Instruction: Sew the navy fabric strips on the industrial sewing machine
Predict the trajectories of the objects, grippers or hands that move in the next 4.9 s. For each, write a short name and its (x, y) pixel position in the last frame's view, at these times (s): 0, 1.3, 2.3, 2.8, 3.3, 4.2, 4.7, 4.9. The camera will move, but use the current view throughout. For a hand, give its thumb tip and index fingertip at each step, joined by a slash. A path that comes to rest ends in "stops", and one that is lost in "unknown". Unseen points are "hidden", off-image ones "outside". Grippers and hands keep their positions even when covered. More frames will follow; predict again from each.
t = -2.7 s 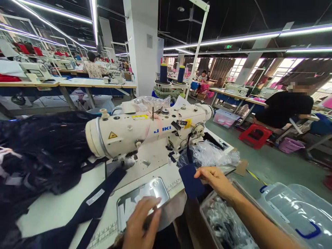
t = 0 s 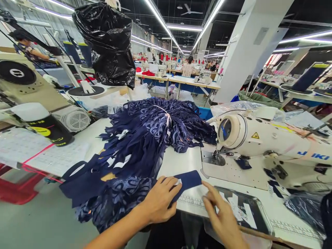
navy fabric strip with white label: (186, 181) (182, 183) (185, 184) (185, 185) (188, 187) stops
right hand: (205, 197)/(201, 184) (185, 181)/(181, 175) (186, 191)/(183, 183) (188, 200)/(185, 188) (203, 190)/(203, 196) (188, 176)/(189, 181) (195, 177)/(192, 181) (193, 180)/(194, 186)

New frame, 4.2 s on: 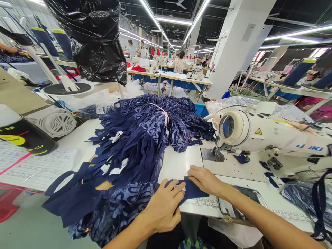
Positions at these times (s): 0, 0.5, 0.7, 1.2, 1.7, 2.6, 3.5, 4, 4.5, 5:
navy fabric strip with white label: (190, 189) (190, 189) (191, 189) (189, 187) (189, 188) (191, 189) (192, 189) (192, 189) (193, 198) (188, 170)
small flat gray blade: hidden hidden hidden hidden hidden (190, 176) (218, 173) (233, 172) (238, 171) (241, 172)
left hand: (181, 209)/(186, 196) (182, 209)/(187, 194) (182, 208)/(187, 195) (182, 206)/(189, 193) (182, 206)/(189, 194) (181, 208)/(188, 195) (182, 208)/(189, 194) (185, 213)/(188, 194) (183, 214)/(187, 202) (186, 174)/(184, 178)
right hand: (190, 177)/(192, 182) (197, 177)/(195, 181) (197, 180)/(198, 186) (198, 193)/(198, 202) (200, 198)/(196, 201) (194, 176)/(196, 181) (196, 176)/(194, 180) (234, 172)/(241, 178) (239, 172)/(239, 168) (214, 203)/(212, 201)

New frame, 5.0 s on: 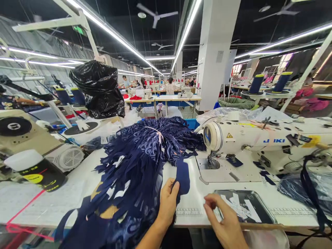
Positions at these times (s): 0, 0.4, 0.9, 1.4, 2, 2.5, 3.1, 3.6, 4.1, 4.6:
navy fabric strip with white label: (182, 179) (185, 173) (185, 169) (184, 168) (183, 168) (182, 168) (185, 170) (181, 170) (180, 170) (183, 173)
left hand: (180, 183)/(180, 188) (184, 177)/(185, 174) (183, 177)/(186, 175) (183, 176)/(186, 174) (182, 176)/(185, 175) (184, 177)/(186, 176) (184, 178)/(185, 183) (182, 176)/(181, 180) (182, 180)/(181, 183) (185, 178)/(186, 181)
right hand: (207, 205)/(206, 205) (195, 179)/(195, 181) (188, 176)/(191, 177) (189, 176)/(190, 176) (189, 177)/(187, 180) (188, 178)/(185, 181) (187, 181)/(186, 185) (188, 179)/(184, 178) (187, 178)/(182, 184) (190, 178)/(190, 182)

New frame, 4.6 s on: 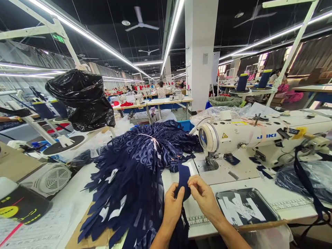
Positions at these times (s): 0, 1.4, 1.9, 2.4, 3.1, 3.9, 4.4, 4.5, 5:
navy fabric strip with white label: (184, 182) (181, 193) (183, 189) (181, 189) (183, 193) (186, 194) (179, 196) (180, 194) (182, 199)
left hand: (186, 187)/(187, 189) (187, 194)/(183, 192) (190, 191)/(185, 190) (186, 191)/(184, 195) (188, 197)/(186, 191) (194, 202)/(194, 205) (188, 203)/(187, 197) (187, 202)/(185, 195) (188, 205)/(188, 200)
right hand: (191, 186)/(191, 191) outside unknown

